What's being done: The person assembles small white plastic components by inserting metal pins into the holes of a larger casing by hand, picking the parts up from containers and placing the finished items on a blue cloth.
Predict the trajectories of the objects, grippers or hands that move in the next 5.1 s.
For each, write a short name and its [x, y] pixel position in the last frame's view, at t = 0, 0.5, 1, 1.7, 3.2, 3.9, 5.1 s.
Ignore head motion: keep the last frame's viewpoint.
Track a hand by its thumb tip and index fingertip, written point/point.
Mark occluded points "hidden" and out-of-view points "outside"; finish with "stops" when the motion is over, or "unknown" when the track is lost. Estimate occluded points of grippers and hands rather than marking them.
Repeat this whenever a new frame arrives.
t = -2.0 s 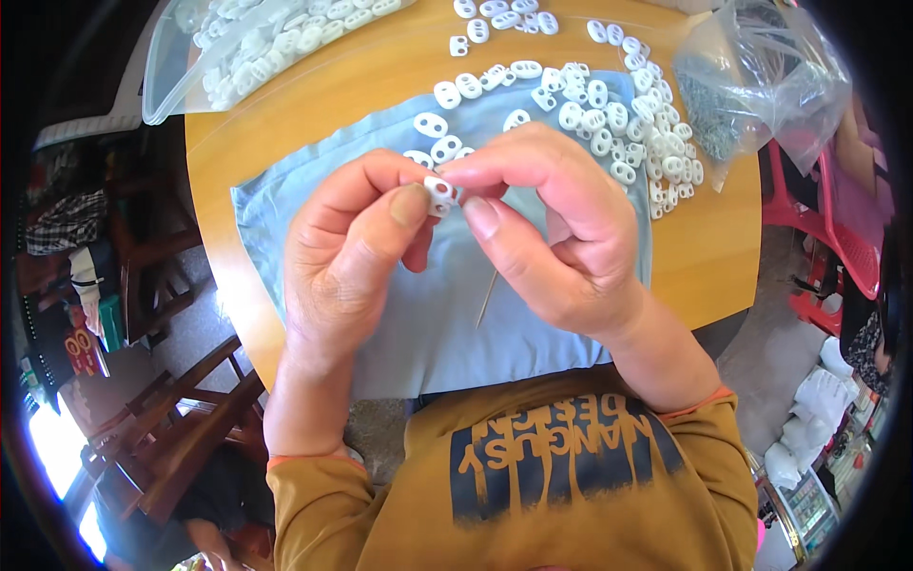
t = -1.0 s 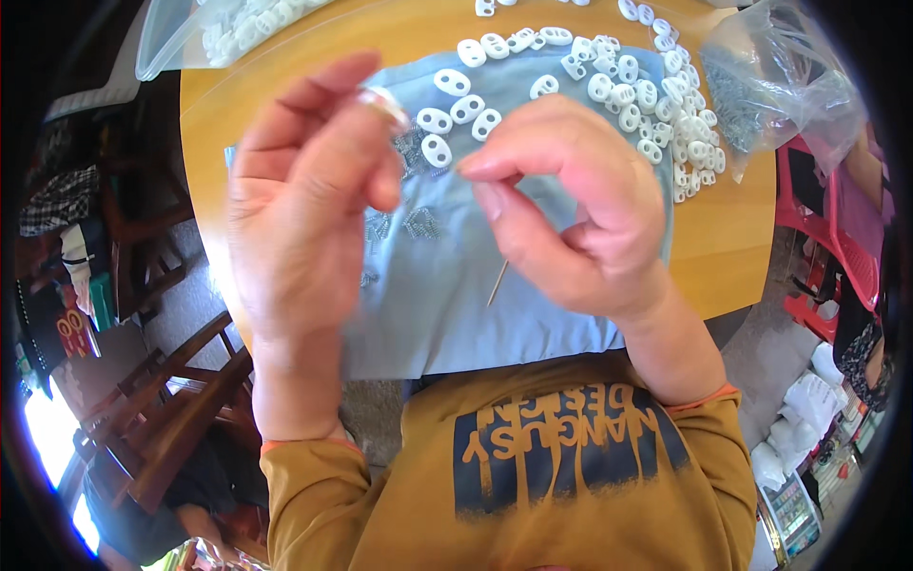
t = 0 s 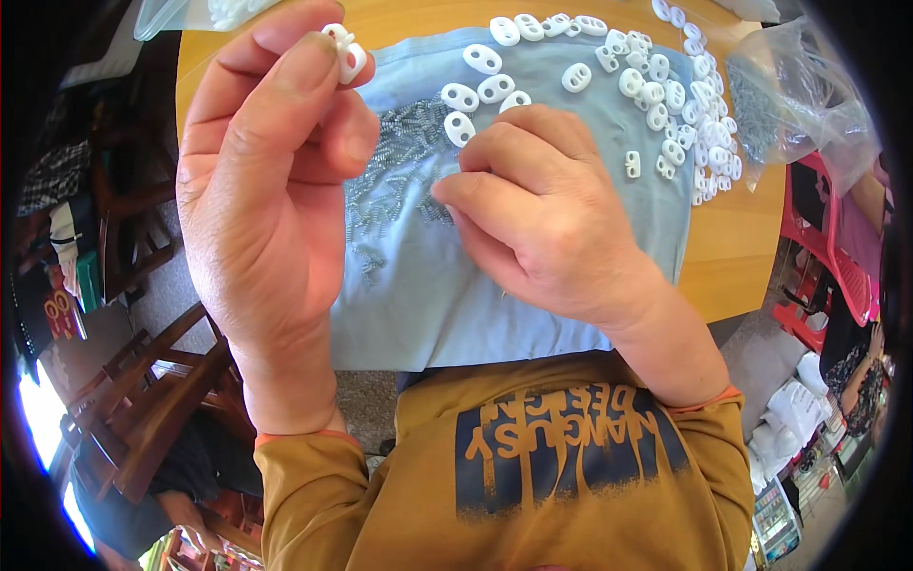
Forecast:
small white plastic plunger insert: [344, 53] [373, 78] [379, 71] [374, 70] hidden [495, 148] [500, 155]
small metal spring: hidden [471, 172] [487, 173] [478, 150] hidden [523, 148] [514, 152]
left hand: [277, 64]/[313, 9] [328, 68]/[357, 27] [332, 60]/[364, 23] [329, 59]/[362, 18] [473, 162]/[478, 142] [481, 151]/[479, 105] [480, 149]/[486, 118]
right hand: [474, 203]/[470, 193] [498, 213]/[502, 184] [510, 183]/[526, 172] [508, 162]/[482, 137] [540, 146]/[537, 96] [550, 144]/[541, 84] [546, 154]/[543, 86]

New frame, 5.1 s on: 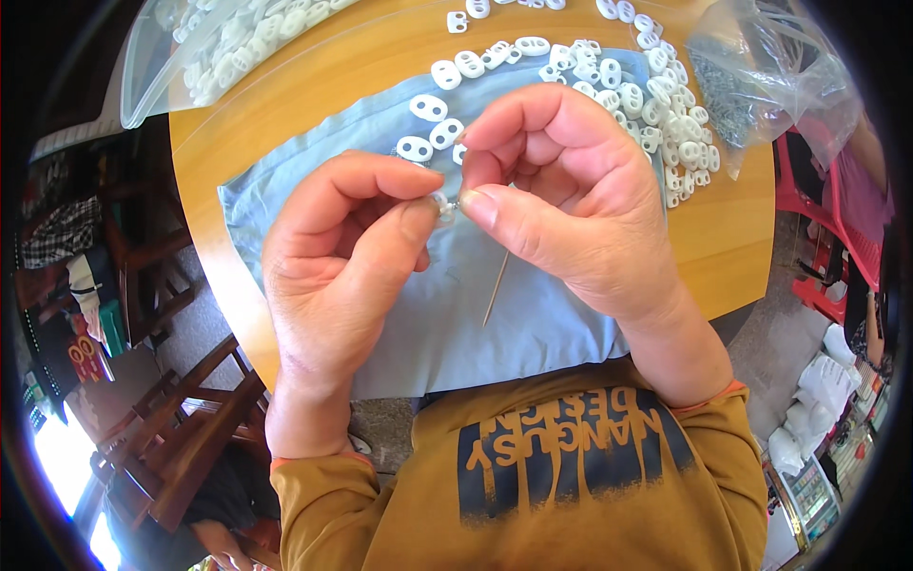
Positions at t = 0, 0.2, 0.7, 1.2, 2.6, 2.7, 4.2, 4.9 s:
small white plastic plunger insert: [441, 208] [439, 207] [443, 203] [444, 198] [633, 493] [631, 487] [507, 343] [498, 346]
small metal spring: [452, 204] [452, 202] [450, 183] [454, 188] [646, 494] [643, 489] [523, 341] [510, 340]
white oval two-hole casing: [462, 151] [462, 151] [462, 151] [462, 151] [462, 151] [462, 151] [450, 159] [490, 200]
left hand: [423, 206]/[423, 178] [420, 205]/[420, 177] [423, 202]/[430, 176] [424, 204]/[425, 169] [623, 493]/[634, 490] [622, 487]/[632, 483] [493, 340]/[494, 325] [488, 343]/[481, 323]
right hand: [482, 200]/[471, 135] [476, 207]/[469, 140] [476, 205]/[475, 162] [482, 199]/[489, 160] [644, 506]/[651, 492] [644, 500]/[648, 487] [482, 174]/[490, 168] [501, 214]/[496, 194]

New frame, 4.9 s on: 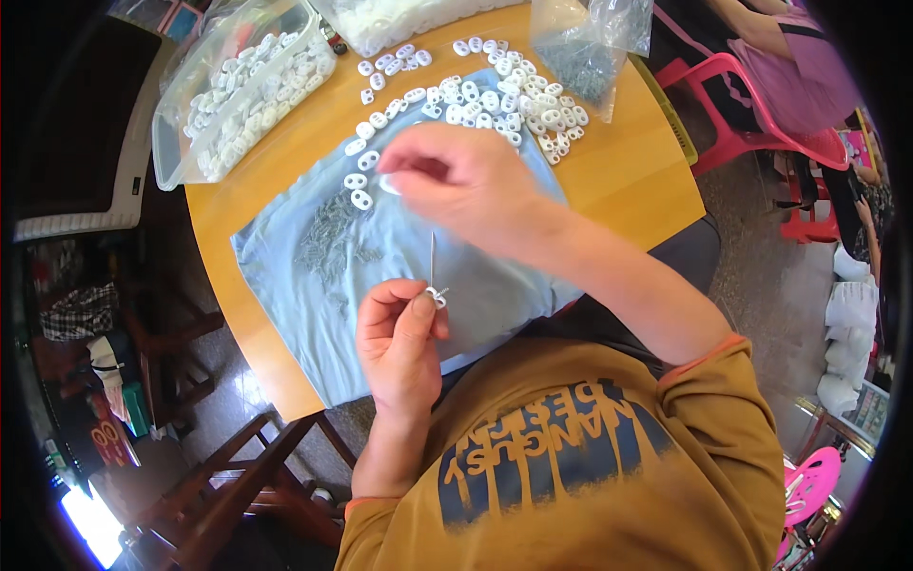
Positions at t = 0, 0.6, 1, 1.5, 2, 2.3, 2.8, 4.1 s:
small white plastic plunger insert: [435, 298] [478, 300] [512, 301] [514, 300] [553, 308] [567, 315] [585, 340] [606, 423]
small metal spring: [444, 291] [487, 293] [521, 294] hidden hidden hidden hidden hidden
white oval two-hole casing: [389, 184] [539, 282] [539, 283] [523, 291] [556, 292] [570, 300] [587, 326] [607, 413]
right hand: [406, 197]/[402, 187] [566, 268]/[530, 258] [557, 284]/[546, 269] [542, 292]/[531, 275] [560, 319]/[555, 273] [577, 328]/[569, 278] [612, 355]/[583, 307] [625, 436]/[609, 403]

